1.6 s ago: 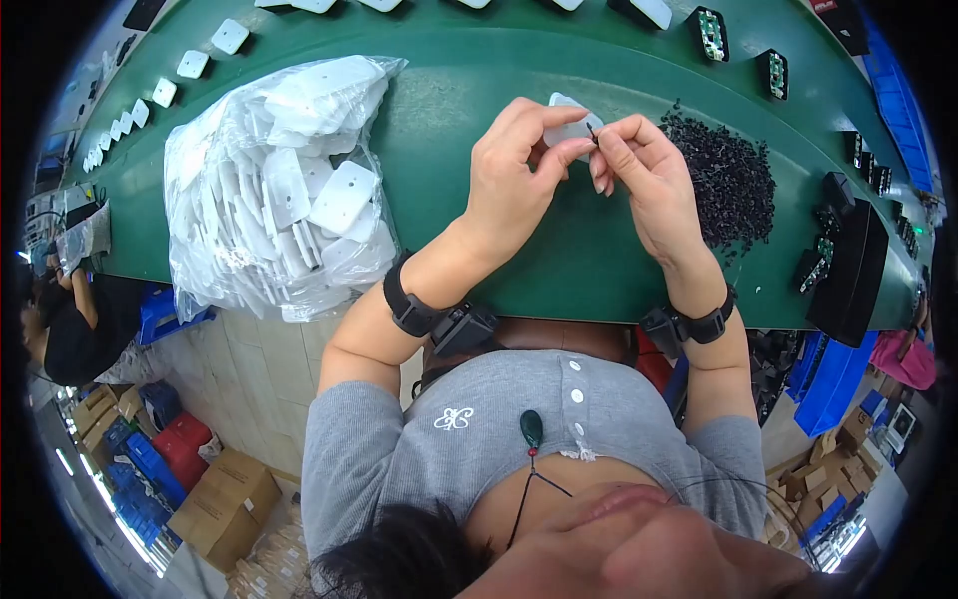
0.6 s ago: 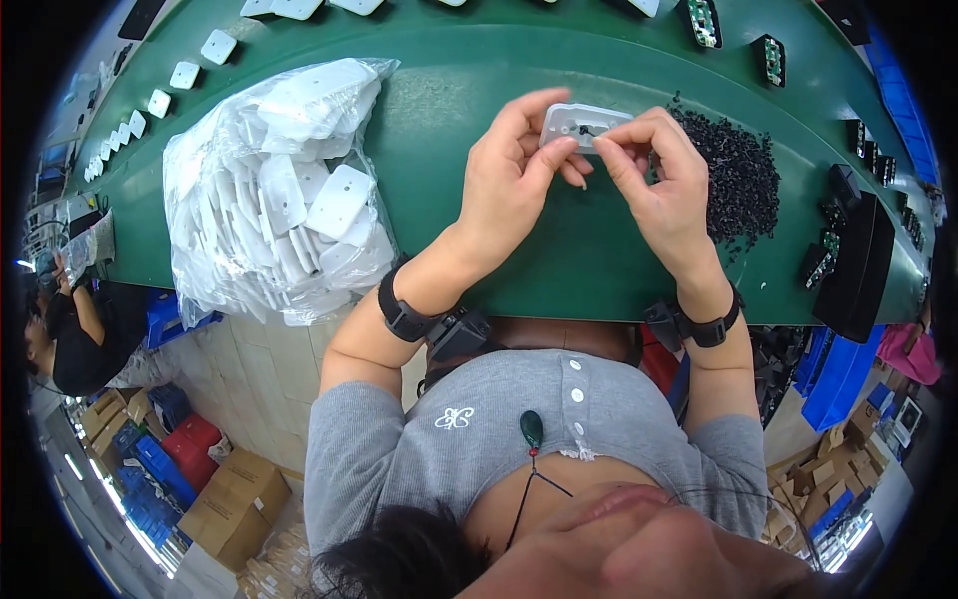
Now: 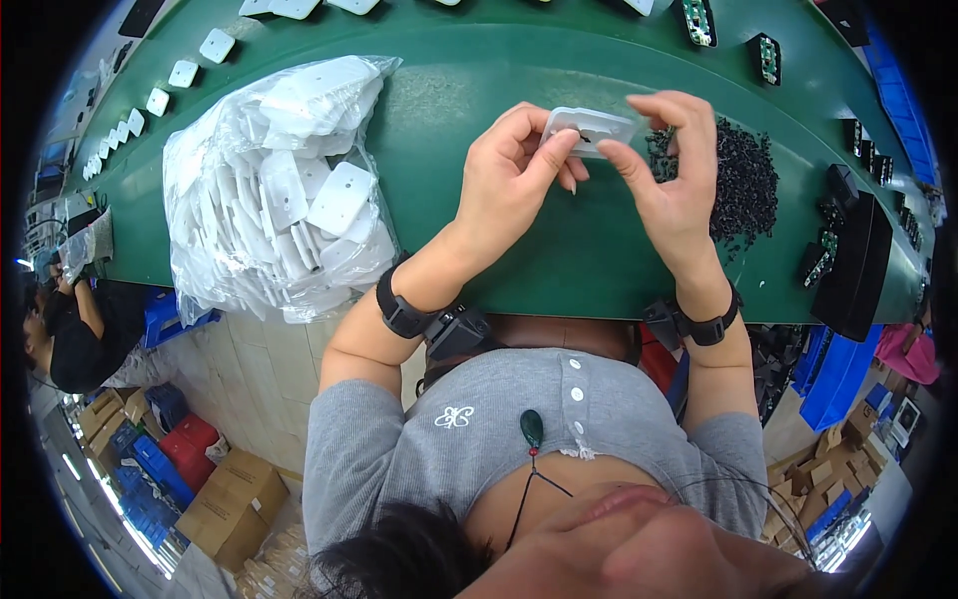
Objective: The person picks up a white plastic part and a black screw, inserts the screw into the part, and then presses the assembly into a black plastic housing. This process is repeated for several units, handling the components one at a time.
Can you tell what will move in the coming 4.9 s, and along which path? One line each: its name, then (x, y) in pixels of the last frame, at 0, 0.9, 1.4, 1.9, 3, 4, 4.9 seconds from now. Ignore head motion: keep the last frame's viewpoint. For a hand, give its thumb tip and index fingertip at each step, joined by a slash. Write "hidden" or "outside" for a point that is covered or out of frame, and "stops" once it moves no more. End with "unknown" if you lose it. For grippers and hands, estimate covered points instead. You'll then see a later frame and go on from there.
white plastic plate: (590, 132) (537, 154) (534, 139) (526, 164) (533, 146) (677, 19) (653, 14)
white plastic plate: hidden hidden hidden hidden hidden (372, 162) (576, 127)
small black screw: (584, 138) (536, 142) (532, 126) (537, 148) hidden hidden hidden
black plastic housing: (695, 19) (689, 12) (611, 197) (572, 174) (532, 121) hidden hidden
left hand: (575, 136)/(577, 141) (525, 115)/(524, 113) (534, 163)/(525, 107) (497, 161)/(527, 112) (532, 155)/(515, 128) (349, 174)/(350, 157) (569, 126)/(577, 103)
right hand: (604, 137)/(632, 120) (674, 7)/outside (613, 202)/(623, 156) (595, 191)/(586, 156) (563, 138)/(560, 81) (688, 12)/(696, 5) (681, 131)/(694, 130)

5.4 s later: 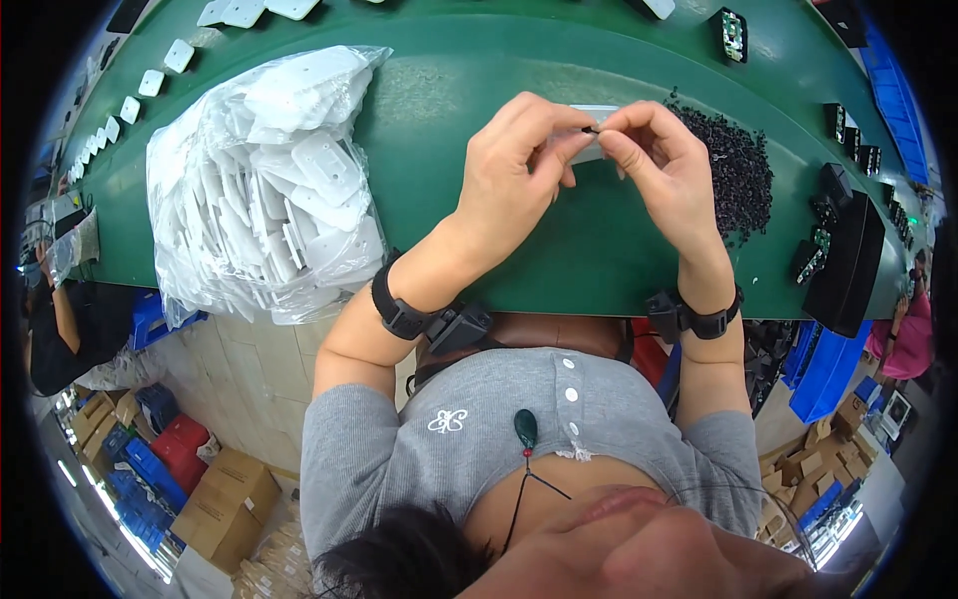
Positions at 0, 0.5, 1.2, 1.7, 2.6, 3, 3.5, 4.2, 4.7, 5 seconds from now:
white plastic plate: (590, 129) (599, 123) (597, 128) (619, 135) (551, 145) (548, 168) (552, 167) (557, 165) (669, 33) (683, 22)
small black screw: (590, 130) (594, 130) (590, 136) (600, 133) (564, 149) (549, 157) hidden hidden hidden hidden
black plastic housing: (729, 34) (729, 34) (729, 34) (729, 34) (634, 189) (617, 229) (533, 176) (545, 145) (668, 27) hidden
left hand: (580, 136)/(586, 127) (580, 137)/(585, 112) (577, 131)/(571, 129) (572, 126)/(587, 120) (557, 164)/(530, 113) (515, 163)/(545, 119) (468, 178)/(524, 133) (535, 166)/(523, 120) (358, 177)/(299, 169) (341, 184)/(300, 175)
right hand: (600, 137)/(605, 137) (608, 143)/(618, 137) (604, 133)/(636, 112) (605, 139)/(620, 126) (619, 183)/(638, 130) (624, 233)/(626, 204) (561, 174)/(548, 149) (583, 125)/(576, 93) (674, 24)/(677, 5) outside/(679, 1)

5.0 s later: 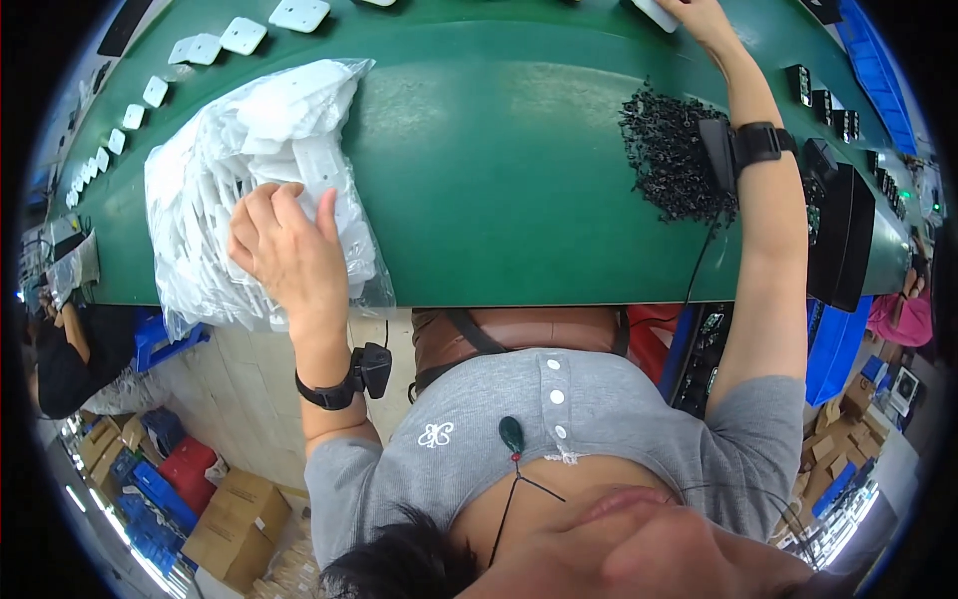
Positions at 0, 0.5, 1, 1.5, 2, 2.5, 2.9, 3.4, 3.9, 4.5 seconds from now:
white plastic plate: (314, 172) (374, 149) (567, 129) (569, 111) (575, 125) (584, 126) (579, 125) (590, 143) (481, 151) (509, 155)
small black screw: hidden hidden hidden (578, 134) (574, 132) (572, 138) (573, 135) (574, 142) (479, 141) hidden
black plastic housing: (801, 240) (801, 240) (801, 240) (801, 240) (801, 240) (801, 240) (801, 240) (801, 240) (785, 223) (765, 203)
left hand: (332, 193)/(293, 187) (343, 169)/(338, 161) (549, 130)/(560, 104) (562, 133)/(566, 123) (556, 133)/(560, 111) (562, 144)/(562, 139) (561, 136)/(553, 138) (554, 139)/(566, 136) (475, 102)/(473, 106) (565, 190)/(559, 123)
right hand: outside (707, 108)/(713, 96) (704, 113)/(712, 112) (588, 149)/(591, 146) (590, 137)/(598, 127) (584, 140)/(597, 143) (577, 141)/(607, 123) (585, 152)/(600, 137) (784, 176)/(815, 180) (778, 206)/(800, 187)

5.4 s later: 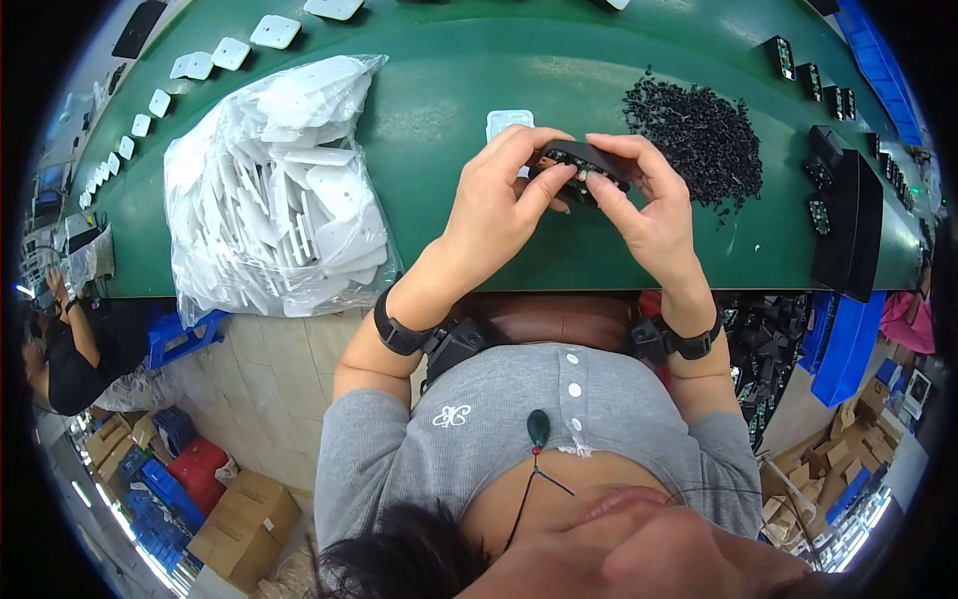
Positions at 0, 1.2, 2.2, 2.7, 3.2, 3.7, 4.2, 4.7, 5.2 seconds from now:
white plastic plate: (509, 129) (534, 138) (535, 121) (536, 112) outside stops
white plastic plate: hidden hidden hidden hidden hidden (333, 169) (525, 119) (557, 118) (565, 135)
black plastic housing: (581, 169) (592, 125) (542, 142) (542, 108) (586, 47) outside outside hidden hidden
left hand: (566, 169)/(569, 142) (512, 159)/(520, 102) (500, 187)/(512, 129) (518, 142)/(504, 107) (330, 211)/(339, 171) (330, 192)/(343, 162) (509, 133)/(518, 93) (544, 118)/(551, 96) (550, 146)/(562, 99)
right hand: (590, 178)/(591, 141) (613, 132)/(606, 96) (558, 160)/(524, 135) (554, 112)/(546, 78) outside outside (651, 112)/(657, 98) (645, 107)/(654, 104) (650, 88)/(652, 91)

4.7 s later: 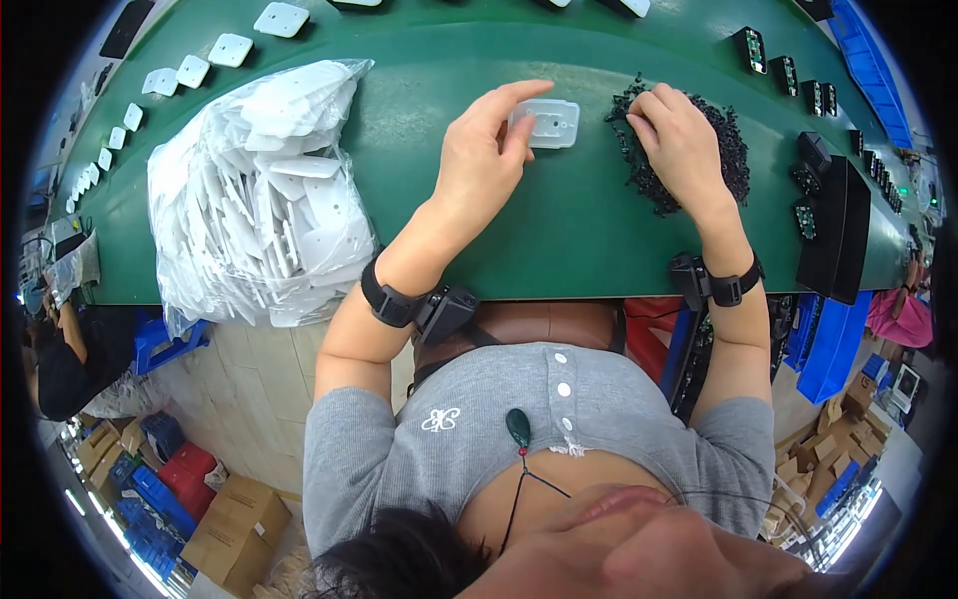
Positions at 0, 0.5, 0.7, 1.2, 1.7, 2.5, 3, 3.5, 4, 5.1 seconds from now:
white plastic plate: (545, 124) (551, 142) (546, 140) (531, 116) (547, 130) (566, 140) (567, 109) (561, 126) (548, 119) (515, 152)
small black screw: hidden (629, 109) (614, 101) (587, 100) (574, 119) (564, 126) (561, 117) (546, 117) (531, 117) hidden
black plastic housing: (751, 49) (751, 49) (751, 49) (751, 49) (751, 49) (751, 49) (751, 49) (751, 49) (751, 49) (580, 212)
left hand: (532, 125)/(540, 103) (538, 152)/(551, 105) (541, 157)/(540, 122) (527, 142)/(534, 80) (557, 142)/(543, 108) (556, 131)/(564, 118) (553, 124)/(556, 123) (549, 127)/(548, 139) (507, 103)/(512, 98) (501, 171)/(512, 121)
right hand: (634, 113)/(643, 111) (640, 95)/(642, 98) (623, 100)/(616, 93) (598, 100)/(588, 85) (586, 117)/(579, 91) (577, 126)/(581, 118) (571, 127)/(575, 123) (563, 140)/(580, 112) (574, 119)/(584, 94) (597, 229)/(592, 194)

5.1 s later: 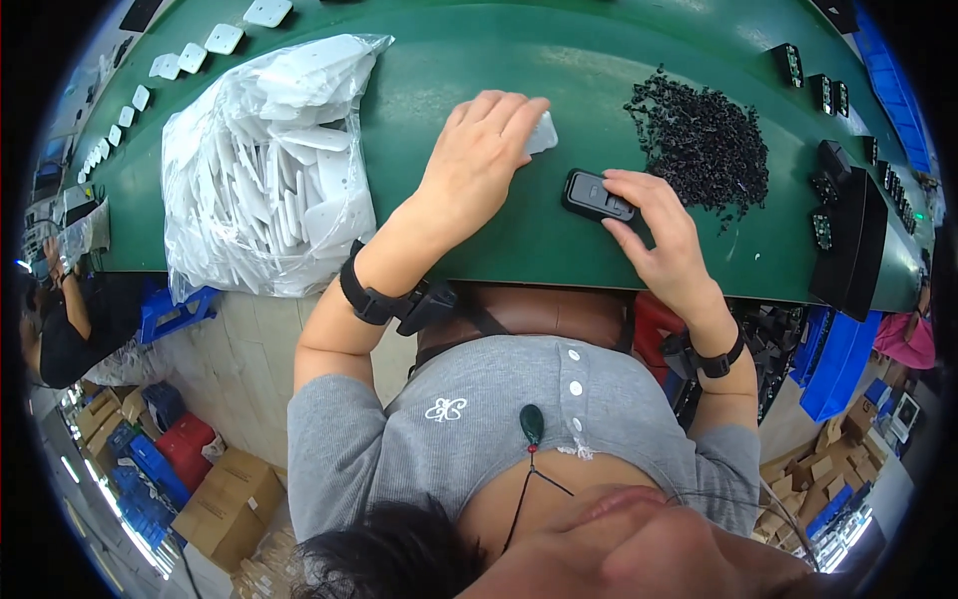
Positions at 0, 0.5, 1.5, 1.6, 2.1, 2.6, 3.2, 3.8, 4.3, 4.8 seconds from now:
white plastic plate: (537, 132) (549, 125) (573, 113) (574, 101) (721, 10) outside stops
black plastic housing: (600, 198) (511, 135) (505, 108) (517, 87) (585, 30) outside stops
clear bag of white plastic plates: (269, 175) (269, 175) (269, 175) (269, 175) (269, 175) (269, 175) (287, 180) (310, 160) (281, 173) (284, 168)
left hand: (521, 153)/(536, 102) (465, 156)/(510, 110) (541, 141)/(524, 110) (521, 139)/(500, 108) (235, 201)/(194, 218) (245, 190)/(215, 193) (418, 206)/(391, 202) (433, 251)/(416, 258) (413, 200)/(389, 214) (386, 98)/(318, 53)
right hand: (616, 219)/(613, 182) (557, 148)/(536, 110) (546, 123)/(550, 53) (563, 94)/(571, 39) outside outside (349, 24)/(348, 13) outside (299, 98)/(260, 97) (341, 21)/(337, 21)

